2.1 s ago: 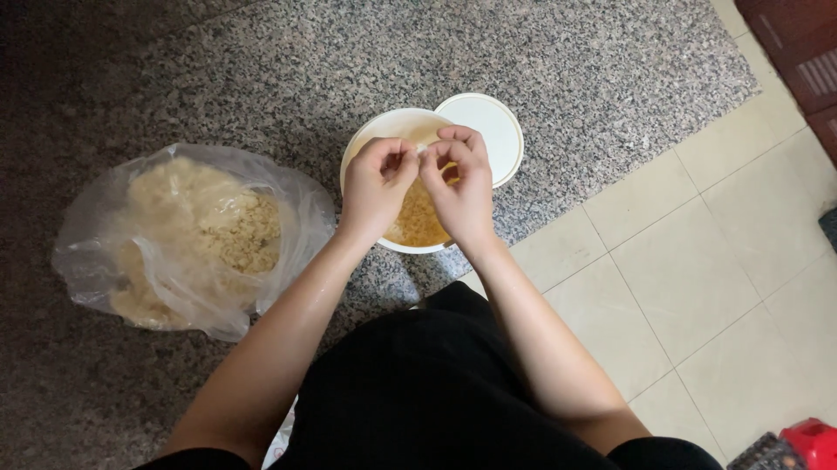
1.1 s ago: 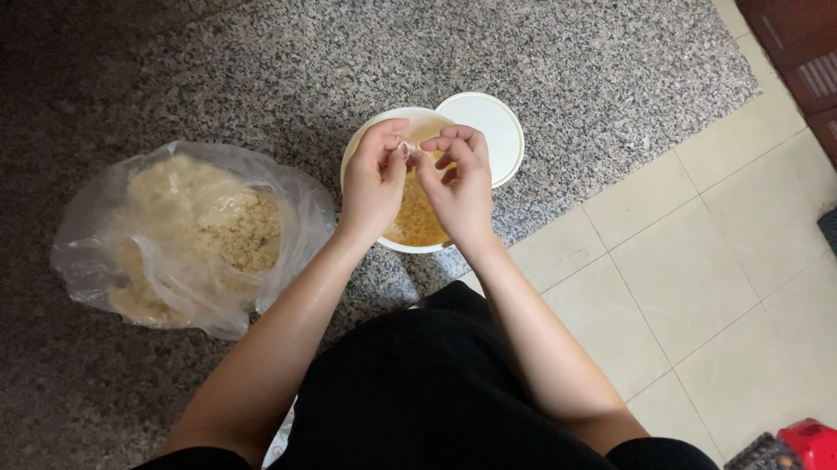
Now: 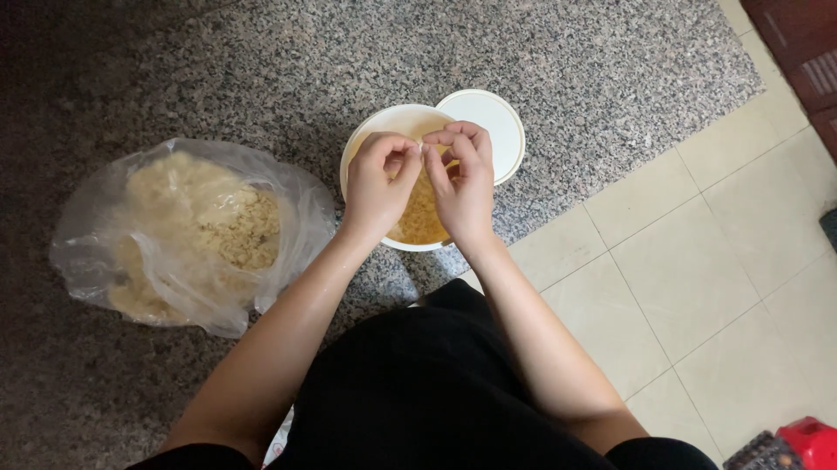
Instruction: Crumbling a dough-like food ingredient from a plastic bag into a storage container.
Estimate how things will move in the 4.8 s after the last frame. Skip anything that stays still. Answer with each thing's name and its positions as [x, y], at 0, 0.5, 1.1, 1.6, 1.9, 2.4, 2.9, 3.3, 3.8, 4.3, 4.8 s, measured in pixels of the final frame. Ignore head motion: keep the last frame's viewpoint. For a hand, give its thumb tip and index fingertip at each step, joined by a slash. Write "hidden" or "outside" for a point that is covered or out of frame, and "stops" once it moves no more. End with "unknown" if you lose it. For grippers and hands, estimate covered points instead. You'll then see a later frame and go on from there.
left hand: [417, 151]/[415, 150] [415, 153]/[412, 152] [402, 146]/[399, 146] [412, 148]/[409, 148] [418, 157]/[415, 152] [412, 159]/[413, 145] [418, 152]/[406, 142] [412, 156]/[405, 120] [417, 163]/[417, 123] [218, 237]/[217, 218] [260, 231]/[257, 228]
right hand: [427, 148]/[426, 143] [424, 149]/[424, 151] [456, 141]/[456, 142] [428, 151]/[427, 150] [427, 151]/[426, 152] [449, 141]/[443, 147] [437, 145]/[444, 138] [445, 135]/[443, 140] [443, 133]/[439, 139] [441, 139]/[441, 144] [436, 135]/[435, 139]

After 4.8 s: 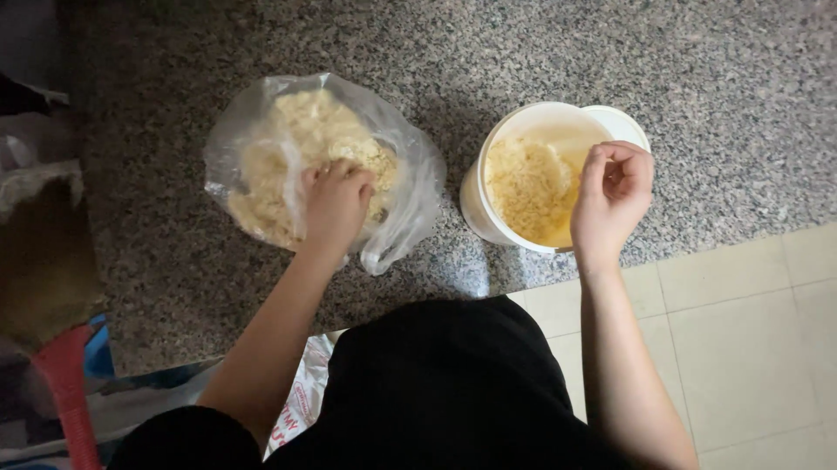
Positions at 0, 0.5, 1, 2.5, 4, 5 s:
pale clump of dough-like food: hidden hidden [379, 162] [573, 131] [573, 132] [570, 123]
left hand: [374, 185]/[372, 182] [381, 182]/[378, 175] [372, 175]/[366, 162] [603, 131]/[601, 118] [583, 142]/[595, 118] [578, 136]/[592, 114]
right hand: [601, 148]/[598, 152] [602, 148]/[600, 151] [605, 142]/[602, 146] [606, 139]/[610, 135] [608, 141]/[600, 141] [614, 147]/[622, 140]

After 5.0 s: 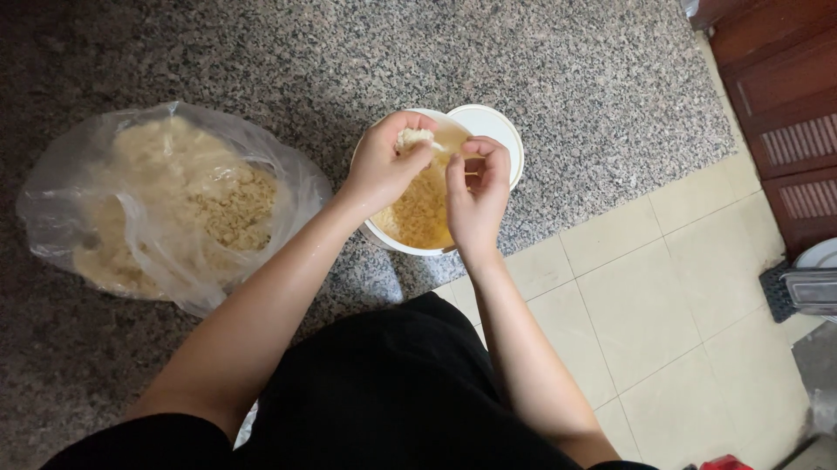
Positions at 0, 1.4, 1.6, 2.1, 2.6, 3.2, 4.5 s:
left hand: [425, 148]/[433, 127] [431, 156]/[437, 132] [428, 155]/[434, 129] [430, 152]/[437, 122] [428, 151]/[438, 123] [428, 150]/[435, 125] [443, 157]/[439, 154]
right hand: [458, 155]/[464, 148] [439, 155]/[439, 152] [452, 153]/[452, 153] [465, 160]/[471, 141] [444, 151]/[445, 145] [476, 149]/[474, 147] [462, 145]/[455, 140]

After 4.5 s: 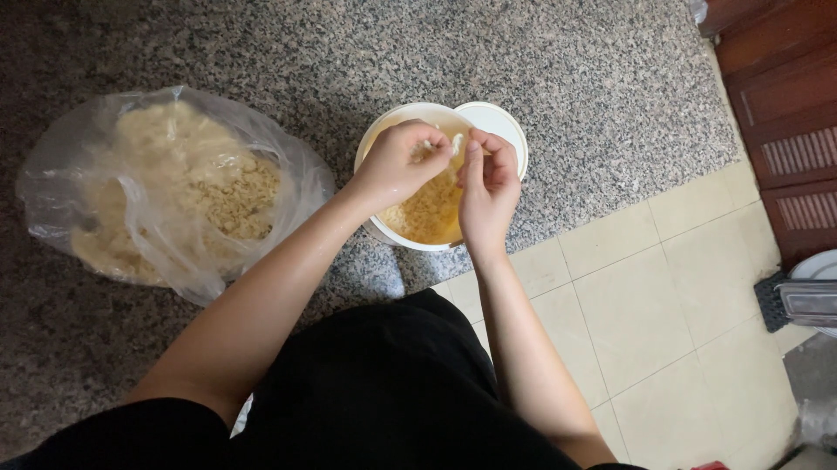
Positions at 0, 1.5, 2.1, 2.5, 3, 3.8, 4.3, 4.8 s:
left hand: [452, 156]/[448, 153] [447, 148]/[443, 143] [446, 147]/[440, 141] [444, 147]/[438, 139] [435, 139]/[434, 135] [426, 117]/[442, 128] [435, 150]/[440, 103] [434, 146]/[443, 104]
right hand: [472, 145]/[465, 140] [453, 148]/[456, 145] [476, 144]/[473, 143] [468, 145]/[467, 145] [511, 154]/[505, 151] [461, 147]/[464, 145] [449, 149]/[454, 149] [443, 153]/[451, 138]

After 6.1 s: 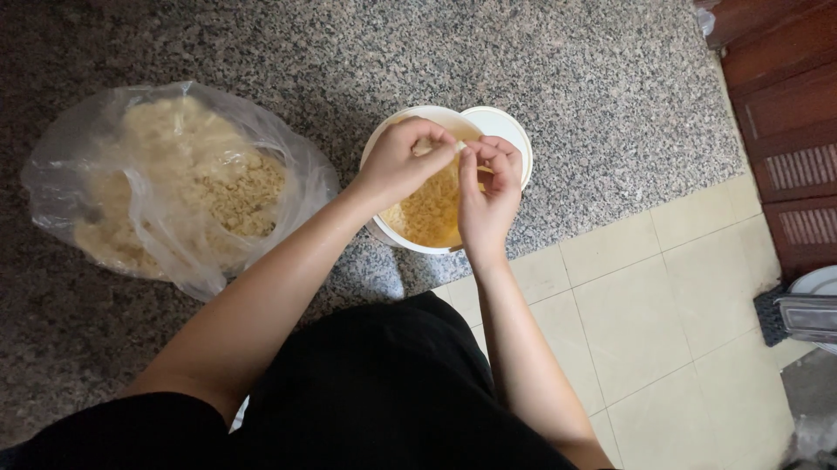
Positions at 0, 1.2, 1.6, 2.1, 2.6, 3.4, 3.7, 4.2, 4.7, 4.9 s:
pale clump of dough-like food: [442, 146] [423, 145] [431, 139] stops
left hand: [458, 153]/[454, 145] [441, 148]/[454, 147] [438, 148]/[450, 124] [442, 137]/[446, 118] stops

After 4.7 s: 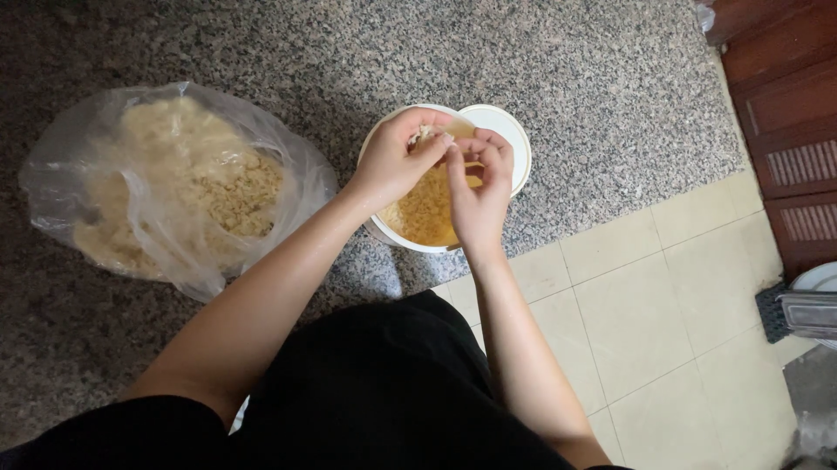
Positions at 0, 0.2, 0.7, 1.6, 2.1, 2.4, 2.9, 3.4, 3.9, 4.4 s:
pale clump of dough-like food: [432, 136] [432, 137] [437, 148] [434, 136] [433, 139] [438, 140] [437, 138] [443, 143] [453, 143] [444, 147]
left hand: [442, 133]/[446, 113] [441, 132]/[447, 115] [435, 115]/[453, 114] [429, 145]/[442, 102] [428, 151]/[438, 91] [435, 154]/[442, 98] [436, 146]/[444, 117] [454, 154]/[450, 146] [450, 147]/[447, 145] [439, 149]/[454, 140]
right hand: [450, 152]/[454, 149] [476, 151]/[473, 149] [468, 150]/[468, 148] [440, 153]/[443, 147] [445, 154]/[444, 156] [458, 147]/[454, 152] [472, 144]/[465, 144] [459, 146]/[457, 148] [474, 151]/[473, 150] [460, 154]/[465, 143]

